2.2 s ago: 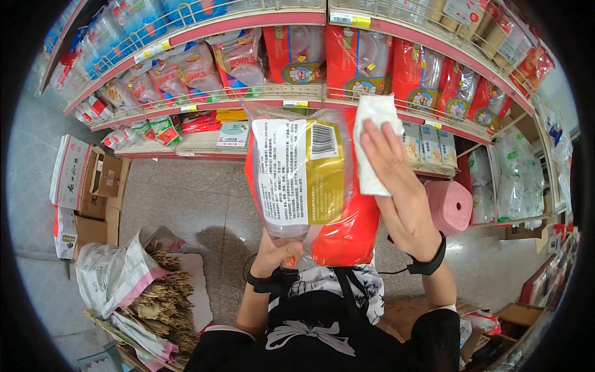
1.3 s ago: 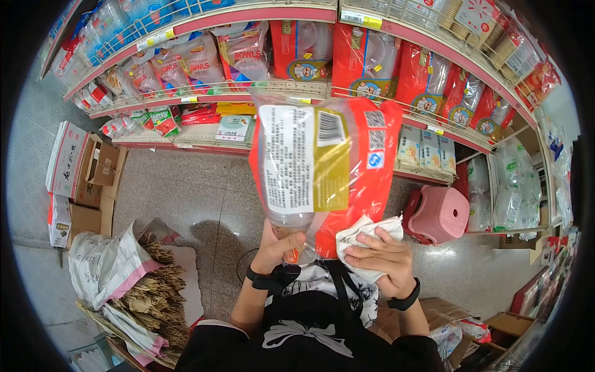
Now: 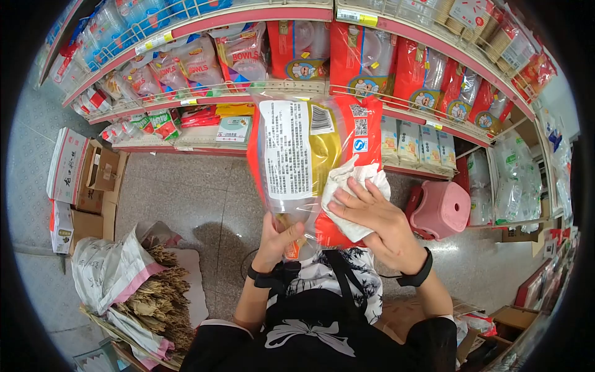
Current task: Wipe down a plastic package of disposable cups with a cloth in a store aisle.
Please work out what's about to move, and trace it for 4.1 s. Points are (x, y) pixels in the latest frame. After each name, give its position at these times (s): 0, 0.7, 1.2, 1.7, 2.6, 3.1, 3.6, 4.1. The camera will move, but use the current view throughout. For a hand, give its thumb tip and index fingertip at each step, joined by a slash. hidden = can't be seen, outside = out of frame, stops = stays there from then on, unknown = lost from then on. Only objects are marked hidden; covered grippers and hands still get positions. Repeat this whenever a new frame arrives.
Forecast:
red and clear plastic package of disposable tableware: (314, 169) (312, 171) (336, 182) (320, 166) (335, 185) (316, 159) (307, 161) (325, 171)
white cloth: (353, 195) (380, 219) (368, 151) (343, 210) (357, 138) (329, 198) (317, 240) (420, 146)
left hand: (301, 225)/(294, 199) (299, 223)/(294, 201) (329, 245)/(326, 216) (316, 231)/(311, 210) (299, 235)/(318, 210) (279, 211)/(303, 194) (276, 219)/(290, 204) (299, 219)/(310, 205)
right hand: (366, 234)/(335, 206) (415, 214)/(394, 204) (372, 193)/(362, 146) (348, 256)/(332, 216) (381, 175)/(376, 125) (337, 251)/(308, 212) (327, 284)/(305, 252) (431, 185)/(421, 150)

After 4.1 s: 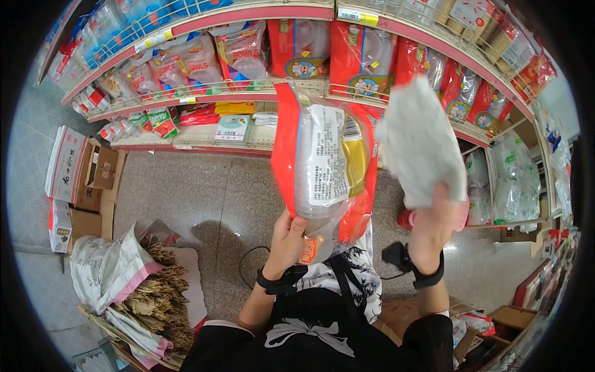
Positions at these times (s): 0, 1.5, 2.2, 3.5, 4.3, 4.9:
red and clear plastic package of disposable tableware: (325, 169) (303, 158) (311, 173) (337, 205) (354, 171) (310, 191)
white cloth: (421, 144) (311, 252) (400, 210) hidden hidden hidden
left hand: (299, 217)/(310, 203) (278, 209)/(282, 211) (268, 192)/(294, 183) (281, 207)/(288, 206) (350, 227)/(289, 180) (334, 253)/(324, 207)
right hand: (432, 183)/(422, 149) (325, 288)/(308, 263) (408, 220)/(418, 197) (368, 224)/(378, 190) (382, 209)/(396, 192) (354, 258)/(359, 220)

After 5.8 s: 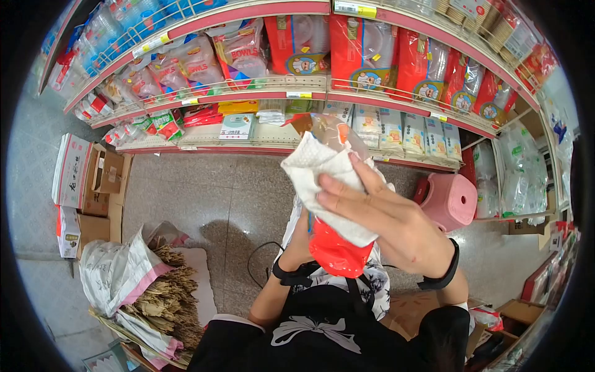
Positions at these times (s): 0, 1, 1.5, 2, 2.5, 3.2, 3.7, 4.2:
red and clear plastic package of disposable tableware: (340, 244) (354, 238) (359, 260) (359, 266) (371, 259) (347, 209) (379, 194) (328, 211)
white cloth: (327, 184) (447, 134) (369, 210) (392, 207) (422, 209) (395, 195) (331, 210) (346, 208)
left hand: (344, 211)/(336, 177) (332, 234)/(345, 208) (338, 258)/(360, 235) (333, 267)/(357, 238) (324, 270)/(349, 237) (328, 203)/(323, 198) (318, 206)/(318, 200) (324, 210)/(325, 201)
right hand: (368, 223)/(334, 193) (465, 165)/(458, 143) (423, 226)/(389, 195) (404, 227)/(393, 207) (426, 214)/(419, 204) (394, 205)/(380, 183) (343, 231)/(337, 189) (347, 220)/(354, 197)

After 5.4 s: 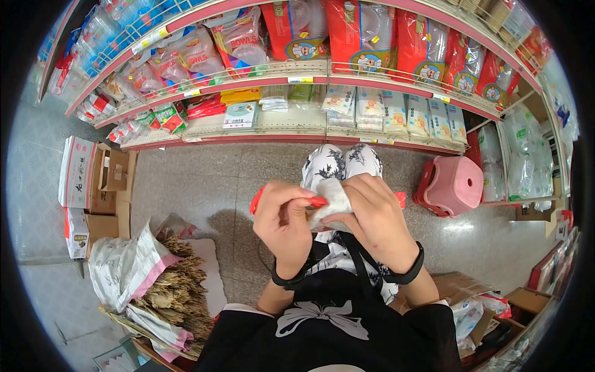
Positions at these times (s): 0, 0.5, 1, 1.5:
red and clear plastic package of disposable tableware: (318, 202) (303, 206) (319, 184) (321, 191)
white cloth: (331, 201) (360, 203) (348, 196) (397, 205)
left hand: (304, 193)/(302, 192) (238, 187)/(241, 183) (307, 197)/(315, 195) (287, 190)/(299, 187)
right hand: (340, 217)/(345, 198) (378, 207)/(371, 197) (367, 201)/(364, 191) (409, 212)/(409, 201)

